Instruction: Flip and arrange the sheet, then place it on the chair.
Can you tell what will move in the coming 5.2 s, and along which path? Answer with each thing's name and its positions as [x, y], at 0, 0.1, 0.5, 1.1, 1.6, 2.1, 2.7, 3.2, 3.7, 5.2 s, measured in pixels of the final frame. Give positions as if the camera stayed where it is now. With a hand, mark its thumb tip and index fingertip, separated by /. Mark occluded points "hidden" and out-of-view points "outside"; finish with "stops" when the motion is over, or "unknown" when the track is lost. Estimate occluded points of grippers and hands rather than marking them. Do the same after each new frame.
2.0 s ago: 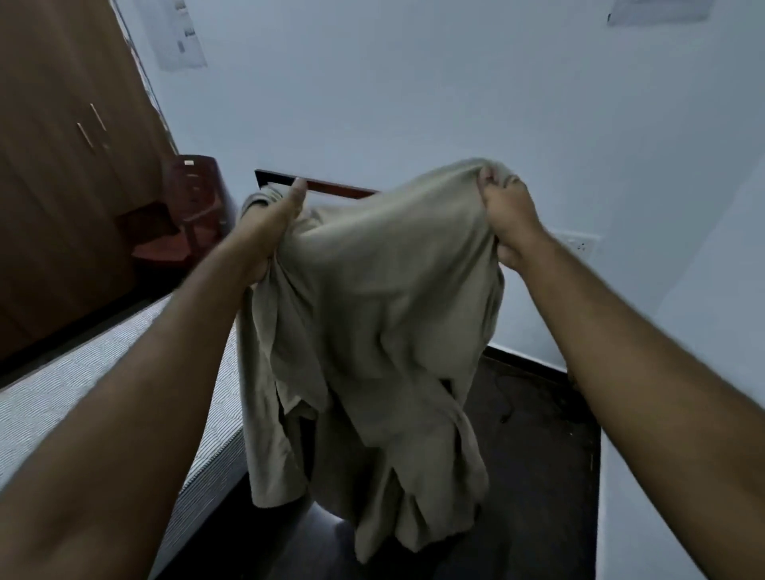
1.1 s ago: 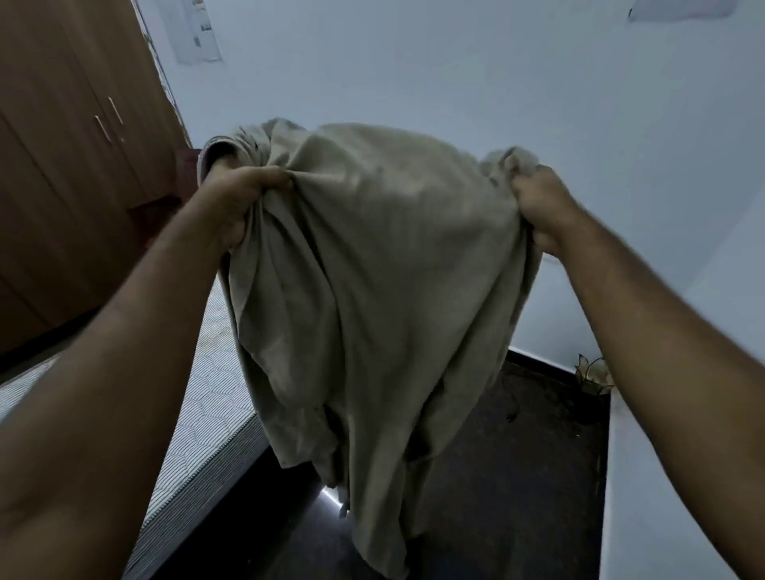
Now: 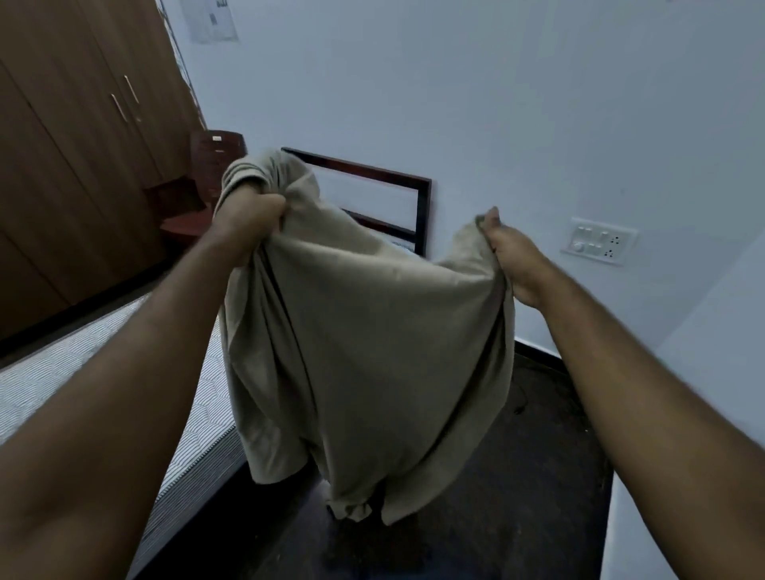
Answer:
beige bed sheet: [365, 347] [362, 354] [330, 382] [191, 334] [110, 242] [28, 255] [23, 261] [66, 283] [115, 313] [170, 376]
left hand: [283, 206]/[283, 186] [297, 200]/[302, 208] [292, 251]/[296, 258] [155, 217]/[156, 207] [61, 155]/[56, 151] outside outside outside [48, 265]/[49, 270] [224, 394]/[224, 403]
right hand: [485, 208]/[465, 230] [446, 239]/[442, 242] [339, 258]/[323, 246] [237, 310]/[225, 294] [135, 215]/[143, 208] outside [10, 217]/[9, 206] [16, 221]/[44, 222] [83, 268]/[94, 266] [244, 375]/[248, 380]

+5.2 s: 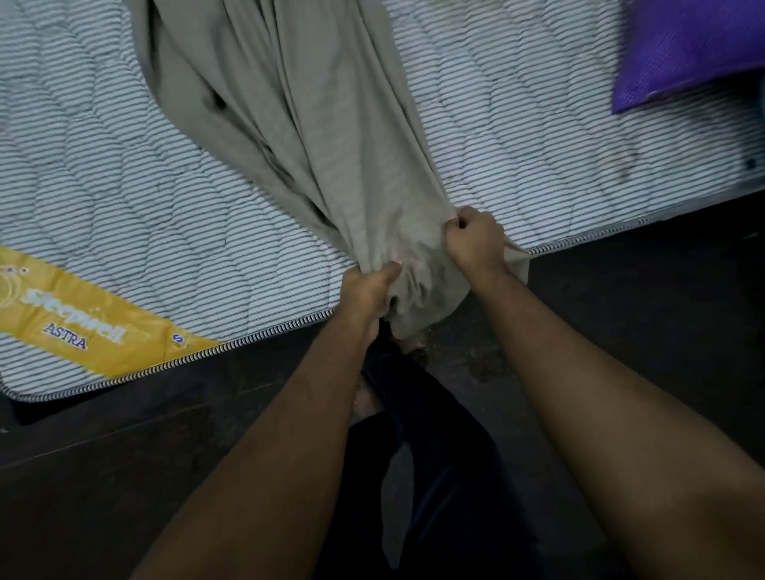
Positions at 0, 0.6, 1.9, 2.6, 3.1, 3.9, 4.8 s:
beige bed sheet: [323, 132] outside hidden hidden hidden hidden hidden
left hand: [405, 258]/[394, 259] outside unknown
right hand: [451, 219]/[451, 231] [461, 144]/[452, 183] unknown

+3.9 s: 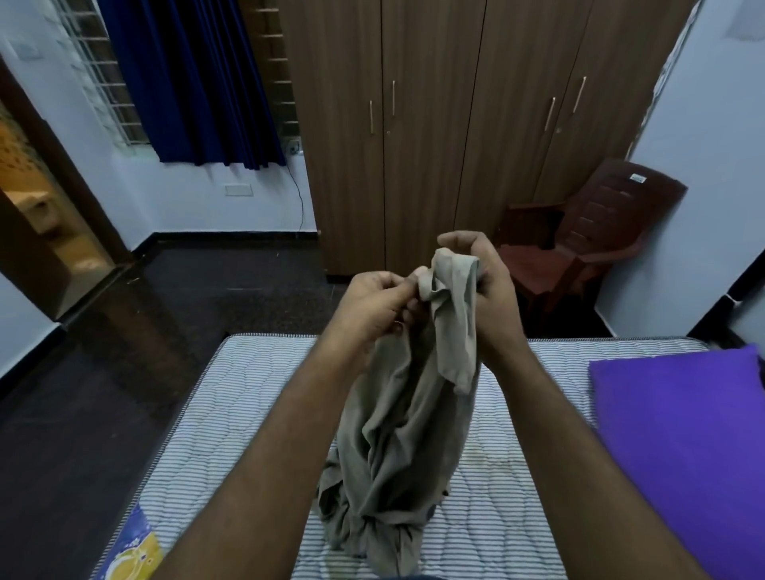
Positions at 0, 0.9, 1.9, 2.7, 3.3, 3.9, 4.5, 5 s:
beige bed sheet: [400, 425] [397, 435] [415, 435] [402, 441] [343, 468] [265, 527] outside outside
left hand: [422, 275]/[419, 297] [403, 255]/[410, 259] [466, 302]/[450, 279] [445, 314]/[428, 300] [321, 353]/[326, 374] [258, 436]/[260, 462] outside outside
right hand: [430, 267]/[438, 253] [418, 311]/[408, 282] [456, 249]/[447, 259] [439, 278]/[432, 290] [352, 394]/[344, 382] [289, 497]/[290, 502] outside outside

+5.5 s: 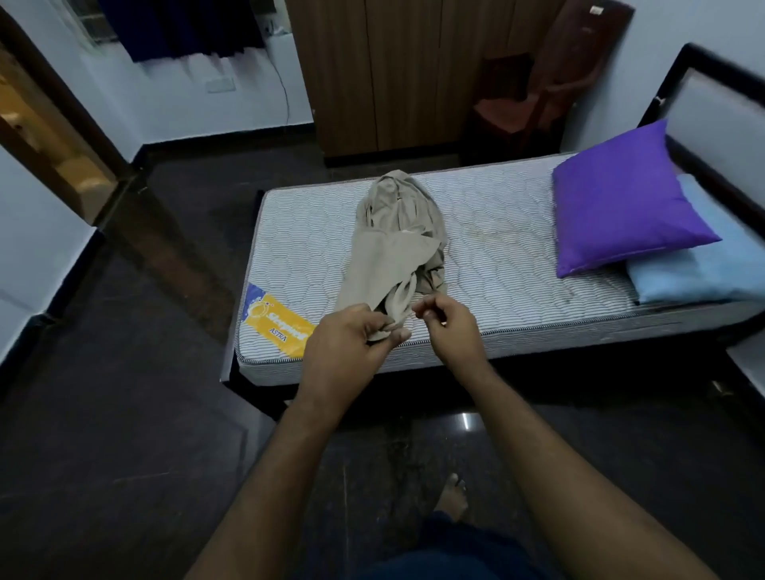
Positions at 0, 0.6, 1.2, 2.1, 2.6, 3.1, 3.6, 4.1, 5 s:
beige bed sheet: [392, 251] [390, 245] [400, 269] [416, 260] [415, 258] [400, 251] [390, 255] [406, 257] [390, 224]
left hand: [409, 326]/[397, 323] [340, 272]/[347, 298] [396, 378]/[399, 377] [408, 310]/[404, 336] [385, 305]/[382, 318] [362, 300]/[356, 318] [334, 260]/[308, 297] [391, 244]/[384, 259] [379, 197]/[365, 171]
right hand: [429, 313]/[414, 309] [362, 322]/[366, 312] [420, 309]/[427, 312] [429, 283]/[425, 280] [424, 288]/[414, 276] [400, 295]/[394, 276] [421, 240]/[410, 232] [407, 238]/[402, 232] [423, 198]/[417, 180]

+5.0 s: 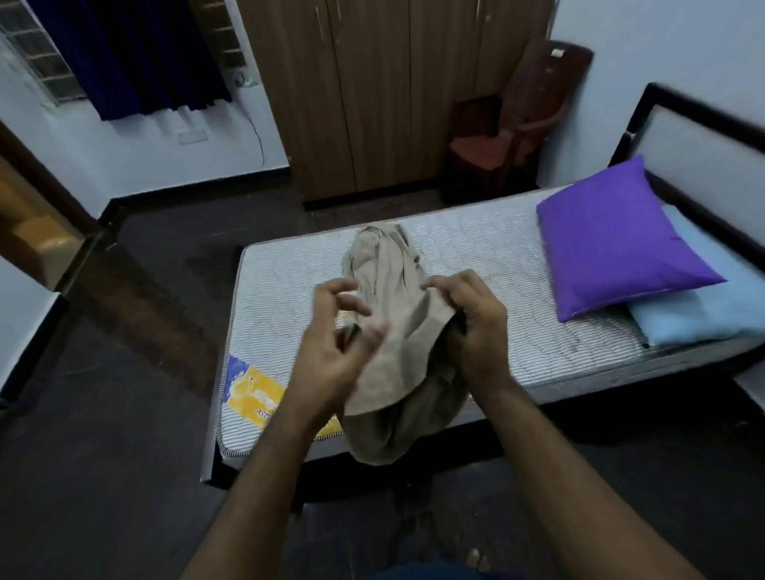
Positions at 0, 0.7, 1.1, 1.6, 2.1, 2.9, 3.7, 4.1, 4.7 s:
beige bed sheet: [400, 347] [365, 350] [359, 370] [346, 367] [335, 368] [335, 368] [331, 375] [353, 373] [361, 361]
left hand: [387, 325]/[365, 288] [250, 277]/[264, 297] [389, 324]/[363, 264] [291, 277]/[297, 292] [319, 287]/[304, 251] [294, 279]/[282, 298] [293, 288]/[274, 281] [331, 305]/[341, 303] [332, 316]/[359, 319]
right hand: [435, 304]/[427, 285] [451, 328]/[445, 319] [372, 280]/[363, 276] [369, 314]/[371, 307] [354, 298]/[344, 291] [362, 276]/[367, 286] [376, 278]/[360, 261] [346, 265]/[353, 277] [397, 233]/[376, 253]

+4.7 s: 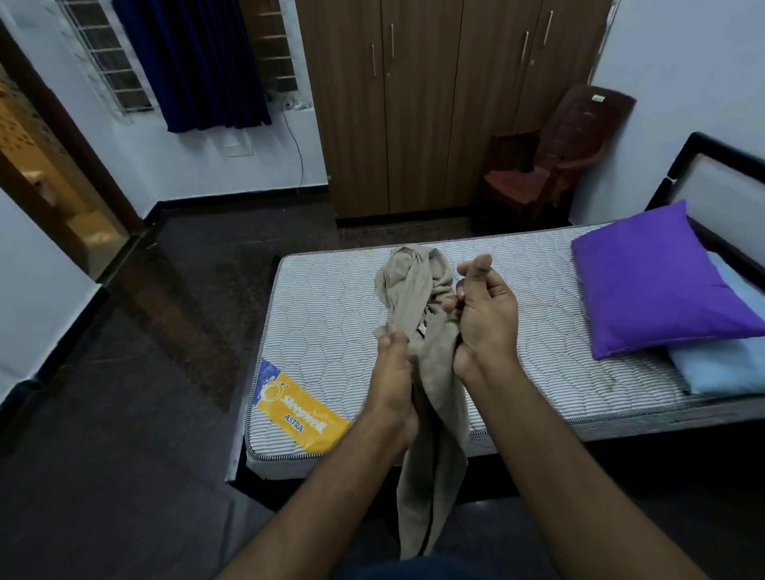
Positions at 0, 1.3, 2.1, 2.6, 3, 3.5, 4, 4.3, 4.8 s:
beige bed sheet: [430, 371] [410, 378] [430, 399] [443, 344] [448, 309] [393, 319] [383, 333] [377, 327] [400, 336]
left hand: [402, 326]/[425, 331] [399, 329]/[401, 339] [422, 330]/[410, 328] [467, 333]/[432, 306] [442, 331]/[435, 295] [316, 261]/[317, 235] [325, 222]/[335, 201] [310, 241]/[321, 234] [326, 278]/[335, 275]
right hand: [480, 253]/[456, 270] [411, 307]/[400, 310] [427, 317]/[414, 296] [466, 259]/[449, 262] [468, 155]/[450, 174] [399, 218]/[412, 191] [358, 297]/[369, 240] [441, 258]/[435, 238] [451, 224]/[457, 224]

